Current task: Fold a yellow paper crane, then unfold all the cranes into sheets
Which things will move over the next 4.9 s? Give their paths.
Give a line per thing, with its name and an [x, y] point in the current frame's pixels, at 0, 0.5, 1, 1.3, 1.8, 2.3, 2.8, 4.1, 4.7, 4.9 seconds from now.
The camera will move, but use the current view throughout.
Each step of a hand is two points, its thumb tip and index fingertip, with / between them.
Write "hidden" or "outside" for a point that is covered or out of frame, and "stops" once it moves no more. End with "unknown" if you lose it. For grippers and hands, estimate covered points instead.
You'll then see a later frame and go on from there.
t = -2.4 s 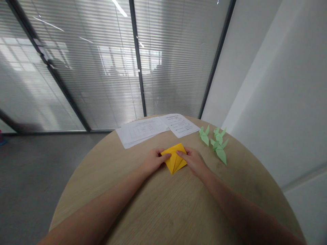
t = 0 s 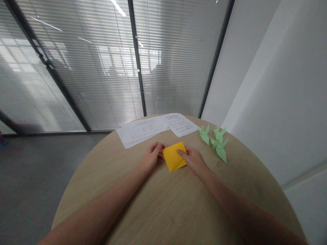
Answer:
yellow origami paper: [174, 157] [172, 156] [172, 153] [172, 155] [171, 160] [172, 161] [174, 162] [171, 168] [173, 161] [172, 162]
left hand: [163, 144]/[164, 149] [168, 150]/[166, 154] [168, 150]/[166, 150] [168, 150]/[169, 149] [169, 151]/[170, 154] [167, 152]/[171, 150] [168, 154]/[170, 155] [171, 157]/[170, 159] [167, 148]/[165, 153] [171, 152]/[170, 156]
right hand: [176, 151]/[174, 150] [173, 156]/[172, 152] [176, 151]/[176, 152] [176, 152]/[176, 148] [175, 153]/[174, 158] [177, 153]/[173, 151] [178, 153]/[176, 154] [172, 157]/[173, 161] [176, 151]/[176, 155] [176, 152]/[176, 155]

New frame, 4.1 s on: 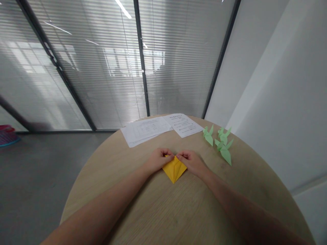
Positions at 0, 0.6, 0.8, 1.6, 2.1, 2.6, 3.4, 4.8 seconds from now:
yellow origami paper: [174, 168] [176, 161] [176, 162] [174, 161] [173, 155] [174, 156] [175, 158] [177, 160]
left hand: [174, 157]/[173, 159] [171, 148]/[169, 153] [175, 152]/[174, 156] [174, 153]/[173, 157] [170, 148]/[169, 151] [172, 149]/[173, 152] [172, 151]/[172, 151] [174, 155]/[174, 153]
right hand: [176, 157]/[177, 161] [180, 152]/[180, 155] [179, 152]/[179, 155] [180, 154]/[180, 156] [187, 146]/[187, 148] [179, 154]/[178, 147] [180, 151]/[179, 149] [181, 150]/[179, 152]

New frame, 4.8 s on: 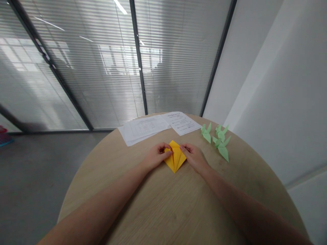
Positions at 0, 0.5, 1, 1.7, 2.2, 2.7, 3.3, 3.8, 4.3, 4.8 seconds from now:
yellow origami paper: [175, 157] [176, 152] [176, 152] [172, 150] [173, 151] [175, 158] [176, 154] [176, 154] [176, 152] [174, 156]
left hand: [172, 153]/[172, 151] [168, 155]/[173, 144] [168, 155]/[173, 143] [163, 148]/[168, 140] [167, 153]/[171, 141] [172, 150]/[174, 147] [169, 150]/[173, 150] [170, 149]/[175, 147] [171, 148]/[175, 148] [168, 150]/[172, 148]
right hand: [179, 147]/[178, 149] [179, 147]/[179, 139] [178, 151]/[179, 139] [180, 152]/[177, 142] [181, 149]/[178, 143] [178, 150]/[178, 147] [179, 148]/[178, 146] [180, 147]/[177, 147] [179, 147]/[177, 145] [179, 148]/[175, 148]

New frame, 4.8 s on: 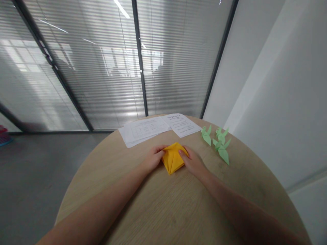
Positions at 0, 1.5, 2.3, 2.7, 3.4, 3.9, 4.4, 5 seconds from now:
yellow origami paper: [174, 158] [175, 156] [176, 156] [175, 160] [174, 158] [173, 166] [174, 169] [174, 164]
left hand: [168, 152]/[173, 150] [167, 145]/[172, 151] [172, 150]/[174, 152] [173, 155]/[173, 148] [171, 150]/[170, 152] [174, 158]/[174, 154] [174, 160]/[176, 155] [173, 155]/[174, 151]
right hand: [179, 150]/[175, 149] [182, 147]/[177, 151] [181, 147]/[177, 152] [184, 147]/[177, 145] [185, 146]/[179, 144] [184, 148]/[181, 147] [185, 148]/[183, 146] [188, 145]/[185, 141]

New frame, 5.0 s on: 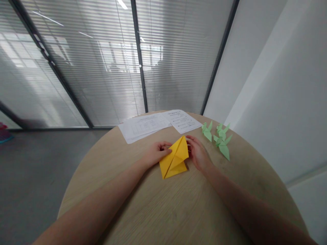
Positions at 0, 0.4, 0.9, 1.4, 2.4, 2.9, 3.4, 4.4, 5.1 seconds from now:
yellow origami paper: [174, 159] [173, 154] [174, 159] [173, 157] [174, 159] [173, 167] [174, 168] [175, 152] [174, 151]
left hand: [174, 151]/[174, 147] [171, 146]/[170, 144] [174, 150]/[174, 150] [172, 148]/[169, 151] [174, 150]/[169, 153] [174, 149]/[173, 153] [166, 139]/[168, 143] [172, 148]/[170, 148] [173, 149]/[179, 149]
right hand: [188, 141]/[186, 137] [180, 145]/[177, 141] [176, 149]/[176, 144] [175, 153]/[175, 142] [173, 153]/[173, 153] [171, 162]/[170, 161] [172, 163]/[171, 163] [181, 143]/[174, 148] [178, 148]/[176, 147]

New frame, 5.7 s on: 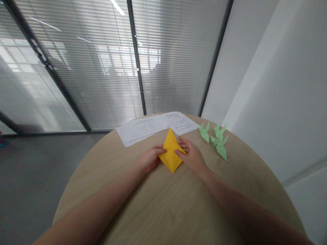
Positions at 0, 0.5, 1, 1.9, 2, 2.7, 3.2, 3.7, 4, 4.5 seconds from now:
yellow origami paper: [172, 152] [170, 154] [170, 154] [167, 153] [167, 152] [161, 146] [166, 151] [171, 153] [172, 155] [175, 151]
left hand: [168, 152]/[173, 147] [171, 150]/[173, 149] [172, 150]/[173, 150] [172, 150]/[172, 149] [173, 151]/[173, 149] [164, 142]/[165, 143] [170, 148]/[171, 148] [171, 149]/[173, 153] [170, 148]/[173, 153] [167, 151]/[169, 148]
right hand: [177, 151]/[177, 140] [176, 150]/[177, 149] [176, 151]/[182, 154] [174, 155]/[174, 151] [174, 154]/[176, 151] [172, 157]/[169, 153] [178, 149]/[173, 147] [175, 150]/[176, 154] [174, 152]/[172, 153] [177, 148]/[174, 148]

